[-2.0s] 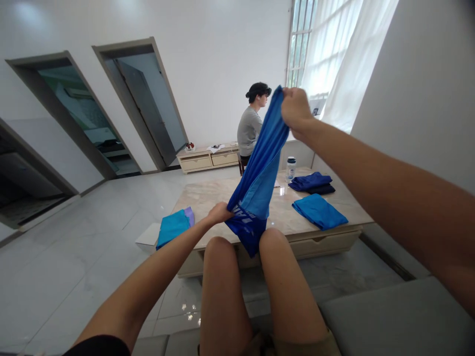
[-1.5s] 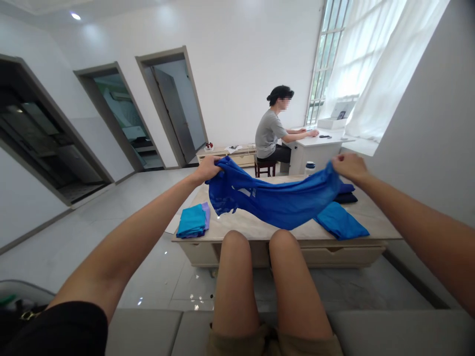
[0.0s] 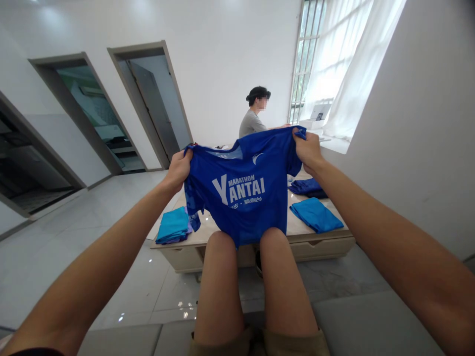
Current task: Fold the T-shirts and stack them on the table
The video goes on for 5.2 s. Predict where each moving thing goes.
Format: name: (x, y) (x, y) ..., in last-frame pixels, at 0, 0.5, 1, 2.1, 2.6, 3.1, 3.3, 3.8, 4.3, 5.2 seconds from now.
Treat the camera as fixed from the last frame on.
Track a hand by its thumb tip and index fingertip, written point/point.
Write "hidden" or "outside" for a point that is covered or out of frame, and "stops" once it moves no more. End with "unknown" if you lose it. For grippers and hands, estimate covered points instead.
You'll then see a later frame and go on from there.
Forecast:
blue Yantai Marathon T-shirt: (243, 188) (238, 211) (236, 215) (247, 204) (244, 198) (240, 204) (241, 209) (243, 231) (244, 236) (246, 227)
left hand: (195, 144)/(197, 155) (204, 176)/(202, 185) (239, 175)/(237, 181) (218, 182)/(215, 175) (197, 162)/(199, 165) (189, 173)/(188, 177) (189, 181)/(190, 186) (202, 206)/(203, 208) (226, 223)/(226, 217) (228, 201)/(227, 196)
right hand: (292, 128)/(292, 136) (284, 167)/(283, 175) (247, 219)/(244, 205) (282, 172)/(276, 168) (293, 164)/(289, 164) (290, 169)/(291, 174) (291, 184)/(292, 187) (281, 207)/(282, 209) (258, 221)/(256, 215) (255, 200)/(255, 196)

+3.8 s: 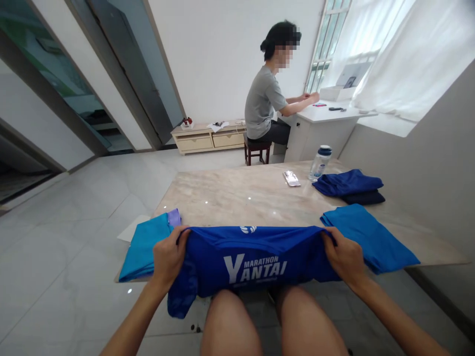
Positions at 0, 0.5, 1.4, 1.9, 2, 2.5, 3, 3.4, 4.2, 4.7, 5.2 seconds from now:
blue Yantai Marathon T-shirt: (255, 261) (252, 254) (254, 236) (250, 230) (250, 235) (249, 242) (250, 242) (252, 241) (247, 240) (249, 240) (251, 240)
left hand: (188, 228)/(190, 227) (228, 242)/(227, 229) (230, 202)/(228, 194) (228, 242)/(226, 228) (228, 249)/(226, 233) (217, 238)/(215, 244) (215, 234)/(213, 242) (215, 234)/(214, 242) (215, 234)/(214, 242) (204, 229)/(202, 233) unknown
right hand: (320, 230)/(317, 229) (274, 239)/(270, 227) (267, 201)/(266, 194) (274, 249)/(270, 234) (282, 255)/(275, 243) (309, 218)/(319, 223) (308, 208)/(311, 211) (301, 200)/(306, 202) (300, 225)/(304, 232) (300, 231)/(302, 237) (299, 231)/(300, 237)

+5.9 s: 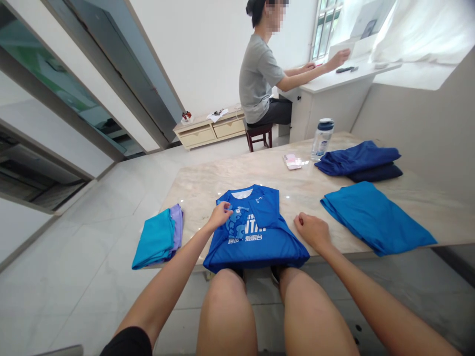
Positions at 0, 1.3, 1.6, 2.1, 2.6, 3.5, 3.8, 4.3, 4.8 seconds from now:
blue Yantai Marathon T-shirt: (252, 229) (236, 188) (239, 202) (239, 205) (239, 205) (251, 213) (266, 220) (255, 222) (252, 225)
left hand: (234, 213)/(230, 207) (199, 149)/(195, 148) (200, 190)/(201, 187) (196, 223)/(199, 223) (223, 214)/(227, 214) (301, 232)/(296, 228) (318, 246)/(316, 253) (265, 235)/(261, 230) (241, 232)/(235, 239)

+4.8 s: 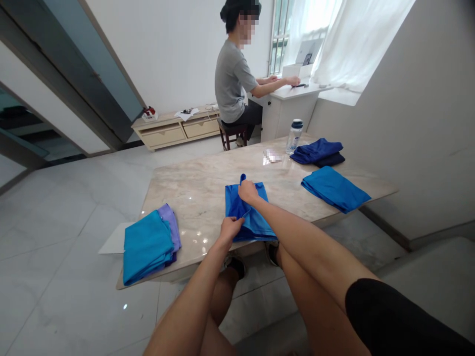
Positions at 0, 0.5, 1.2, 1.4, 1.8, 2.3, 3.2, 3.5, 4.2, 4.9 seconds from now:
left hand: (246, 217)/(242, 225) (243, 220)/(231, 225) (224, 228)/(225, 228) (231, 228)/(224, 235) (232, 229)/(222, 236) (225, 235)/(220, 237) (219, 236)/(216, 237) (220, 229)/(215, 233) (213, 224)/(209, 225) (213, 226)/(211, 232)
right hand: (240, 186)/(242, 188) (242, 202)/(244, 209) (254, 203)/(256, 205) (259, 206)/(261, 208) (261, 239)/(263, 230) (268, 241)/(266, 236) (259, 193)/(257, 186) (260, 193)/(262, 192) (250, 199)/(253, 196) (243, 249)/(239, 247)

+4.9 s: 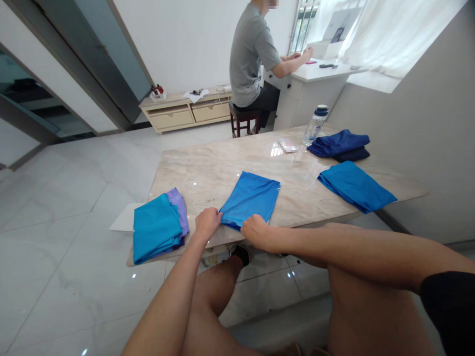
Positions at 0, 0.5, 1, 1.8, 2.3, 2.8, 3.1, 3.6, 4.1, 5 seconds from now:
blue Yantai Marathon T-shirt: (251, 201) (251, 203) (250, 210) (253, 214) (249, 215) (250, 216) (250, 208) (243, 184) (250, 201) (264, 209)
left hand: (220, 213)/(218, 219) (218, 213)/(216, 220) (244, 230)/(241, 228) (233, 213)/(230, 215) (235, 207)/(230, 205) (252, 208)/(243, 214) (243, 192)/(237, 198) (223, 171)/(215, 176) (230, 181)/(220, 190) (237, 195)/(234, 199)
right hand: (251, 239)/(246, 236) (237, 254)/(239, 252) (241, 195)/(244, 196) (274, 187)/(278, 189) (274, 207)/(279, 209) (269, 215)/(276, 216) (268, 190)/(272, 193) (276, 164)/(275, 155) (278, 172)/(279, 173) (274, 194)/(278, 192)

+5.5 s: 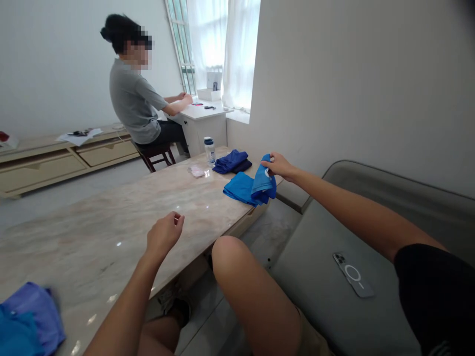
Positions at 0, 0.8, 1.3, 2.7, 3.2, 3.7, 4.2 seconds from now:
blue Yantai Marathon T-shirt: (263, 182) (248, 190) stops
left hand: (182, 218)/(181, 221) (188, 210)/(186, 215) (176, 277)/(179, 278) unknown
right hand: (258, 163)/(264, 161) (275, 213)/(277, 212) (232, 267)/(229, 242) (203, 260)/(201, 280) (206, 243)/(205, 262) (196, 272)/(198, 280) (200, 261)/(196, 274)

